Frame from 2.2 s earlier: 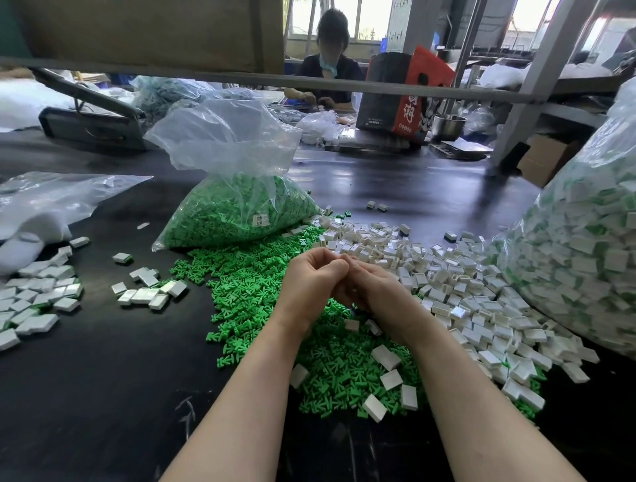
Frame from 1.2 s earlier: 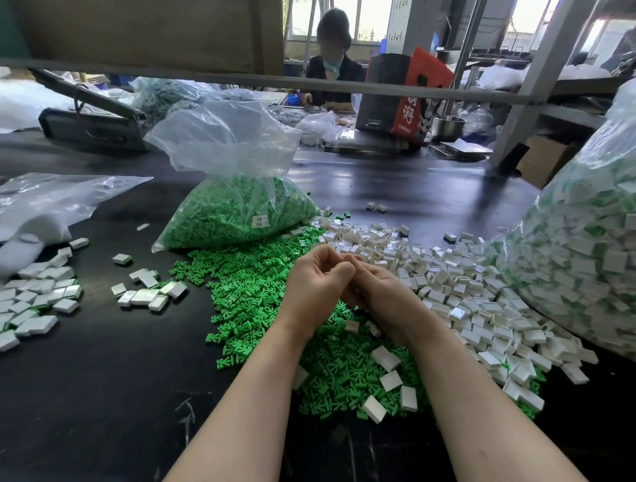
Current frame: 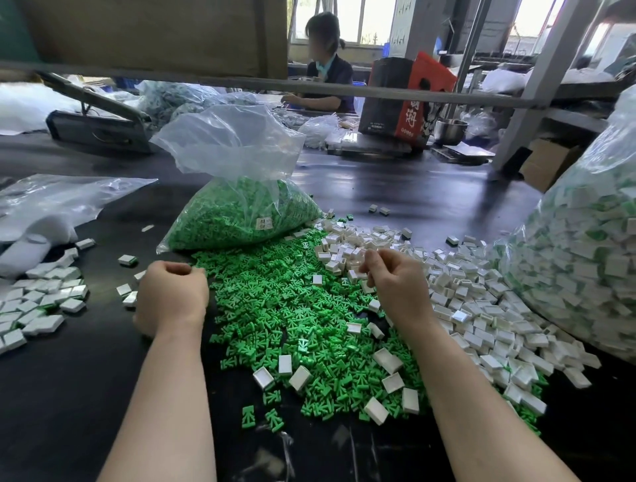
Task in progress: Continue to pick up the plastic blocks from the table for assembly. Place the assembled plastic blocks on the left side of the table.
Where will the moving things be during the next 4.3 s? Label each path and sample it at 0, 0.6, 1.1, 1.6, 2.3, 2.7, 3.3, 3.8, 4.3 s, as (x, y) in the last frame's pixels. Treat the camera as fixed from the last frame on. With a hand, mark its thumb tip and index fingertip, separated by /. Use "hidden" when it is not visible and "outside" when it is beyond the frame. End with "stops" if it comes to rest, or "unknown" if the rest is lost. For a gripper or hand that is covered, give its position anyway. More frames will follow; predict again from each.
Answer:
small white plastic block: hidden hidden (339, 266) (328, 264) (327, 263) (322, 259) (331, 257) (335, 258) (336, 260)
left hand: (199, 264)/(191, 268) (237, 255)/(236, 250) (332, 259)/(337, 263) (333, 268)/(324, 257) (335, 269)/(328, 259) (326, 261)/(323, 255) (334, 261)/(331, 255) (339, 261)/(332, 256) (337, 261)/(336, 257)
right hand: (367, 249)/(360, 270) (369, 273)/(373, 267) (346, 271)/(353, 268) (333, 283)/(340, 268) (321, 307)/(322, 297) (318, 309)/(317, 299) (350, 263)/(350, 252) (356, 260)/(358, 252) (349, 260)/(348, 254)

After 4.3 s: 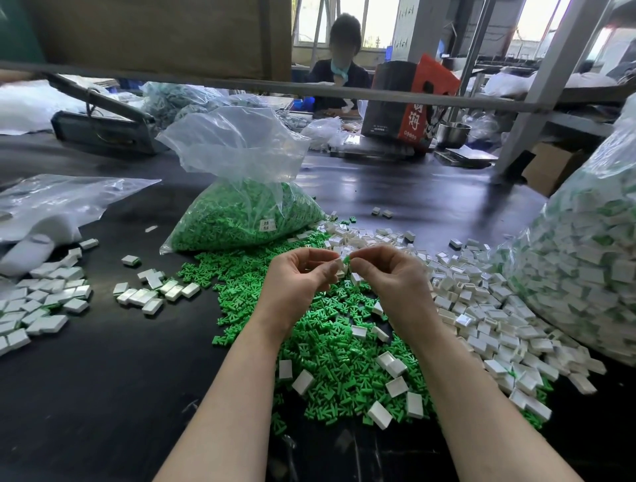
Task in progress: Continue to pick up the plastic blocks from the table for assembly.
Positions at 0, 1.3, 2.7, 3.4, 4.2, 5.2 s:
small green plastic insert: (347, 260) (342, 276) (343, 296) (345, 275) hidden hidden
left hand: (341, 264)/(340, 259) (336, 276)/(334, 272) (338, 301)/(340, 297) (339, 273)/(344, 290) (341, 283)/(341, 296) (340, 280)/(352, 292)
right hand: (353, 263)/(351, 257) (343, 273)/(344, 283) (342, 299)/(346, 307) (344, 278)/(351, 298) (340, 286)/(350, 306) (340, 281)/(353, 301)

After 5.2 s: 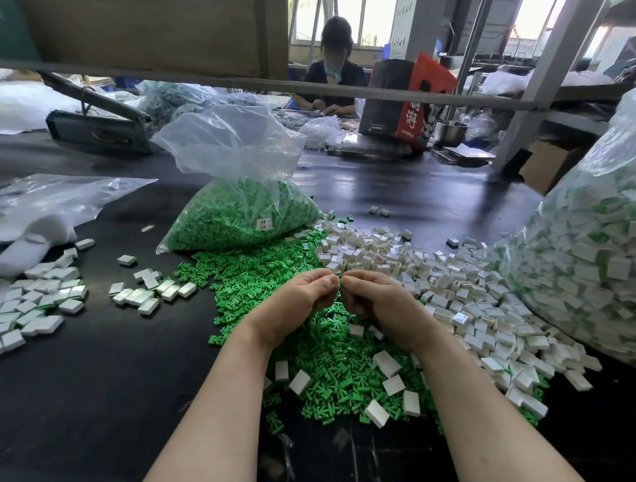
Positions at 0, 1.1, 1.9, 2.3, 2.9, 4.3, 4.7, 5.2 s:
left hand: (337, 278)/(349, 291) (338, 283)/(339, 298) (340, 283)/(340, 302) (337, 284)/(341, 297) (343, 282)/(343, 275) (353, 269)/(350, 275) stops
right hand: (337, 280)/(350, 299) (339, 286)/(342, 305) (336, 287)/(343, 307) (336, 284)/(340, 304) (349, 260)/(348, 296) (347, 260)/(326, 281) stops

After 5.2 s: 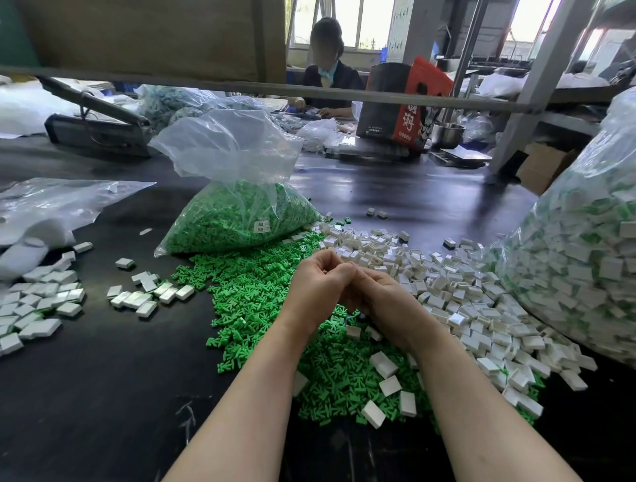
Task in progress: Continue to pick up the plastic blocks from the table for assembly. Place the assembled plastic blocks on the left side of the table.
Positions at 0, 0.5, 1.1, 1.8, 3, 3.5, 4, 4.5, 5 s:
small white plastic block: hidden (340, 267) (187, 275) (174, 294) stops
small white plastic block: hidden hidden (314, 283) (313, 282) (314, 288) (319, 279) (325, 270) (329, 261) (333, 260)
left hand: (353, 270)/(345, 275) (341, 265)/(334, 272) (183, 277)/(184, 272) (312, 273)/(317, 260) (327, 284)/(325, 281) (317, 269)/(322, 268) (327, 272)/(321, 262) (329, 264)/(326, 256) (334, 266)/(331, 257)
right hand: (342, 263)/(324, 284) (344, 255)/(327, 295) (347, 258)/(344, 282) (355, 279)/(355, 267) (335, 294)/(336, 277) (341, 284)/(341, 283) (348, 277)/(347, 281) (352, 260)/(352, 251) (345, 261)/(348, 252)

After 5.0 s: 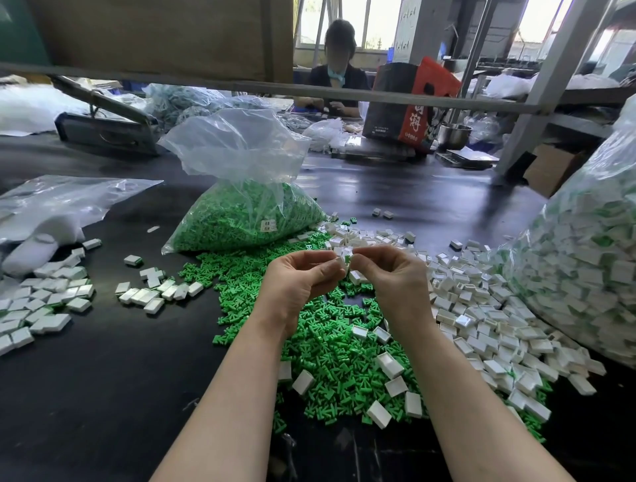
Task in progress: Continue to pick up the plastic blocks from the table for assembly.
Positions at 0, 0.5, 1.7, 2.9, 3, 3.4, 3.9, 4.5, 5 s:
small white plastic block: (341, 260) (343, 265) (344, 287) (354, 267) (354, 267) (355, 266) (358, 264) hidden hidden
small green plastic insert: (349, 258) (347, 264) (346, 284) (356, 266) (355, 266) (356, 265) (359, 264) hidden hidden
left hand: (341, 266)/(338, 257) (344, 268)/(339, 259) (340, 290)/(345, 283) (352, 269)/(358, 263) (352, 270)/(359, 264) (353, 270)/(359, 263) (354, 268)/(357, 264) (349, 269)/(352, 271) (356, 271)/(356, 271)
right hand: (352, 261)/(354, 253) (350, 265)/(351, 258) (342, 290)/(345, 295) (360, 250)/(336, 281) (360, 251)/(337, 280) (361, 254)/(336, 273) (364, 250)/(337, 274) (346, 263)/(324, 263) (350, 262)/(328, 266)

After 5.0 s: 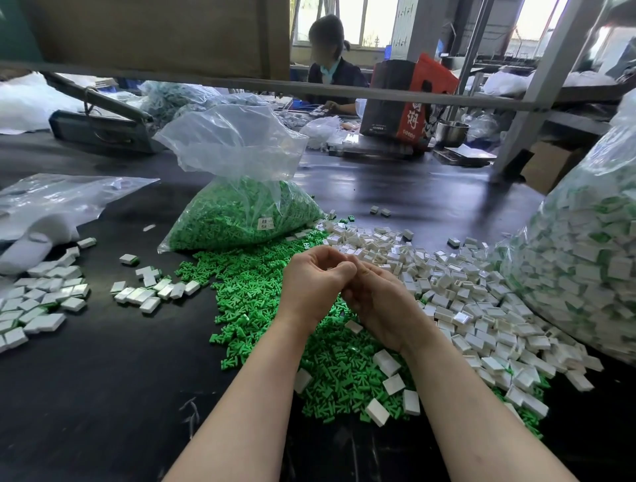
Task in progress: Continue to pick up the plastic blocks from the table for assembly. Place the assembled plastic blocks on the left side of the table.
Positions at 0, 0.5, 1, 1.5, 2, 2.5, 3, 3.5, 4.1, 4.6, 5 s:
small white plastic block: hidden hidden hidden hidden hidden hidden hidden hidden (344, 266) (326, 250) (323, 251)
left hand: (353, 268)/(353, 268) (352, 269)/(352, 271) (348, 271)/(349, 274) (341, 262)/(341, 269) (207, 256)/(209, 258) (188, 287)/(185, 273) (293, 258)/(297, 253) (334, 283)/(341, 280) (351, 273)/(343, 267) (320, 251)/(326, 249) (319, 254)/(323, 245)
right hand: (347, 259)/(325, 264) (342, 258)/(325, 263) (345, 263)/(326, 263) (346, 253)/(321, 273) (361, 248)/(346, 264) (374, 271)/(373, 266) (395, 291)/(387, 267) (393, 288)/(383, 269) (346, 271)/(346, 261) (321, 304)/(319, 295) (332, 299)/(328, 296)

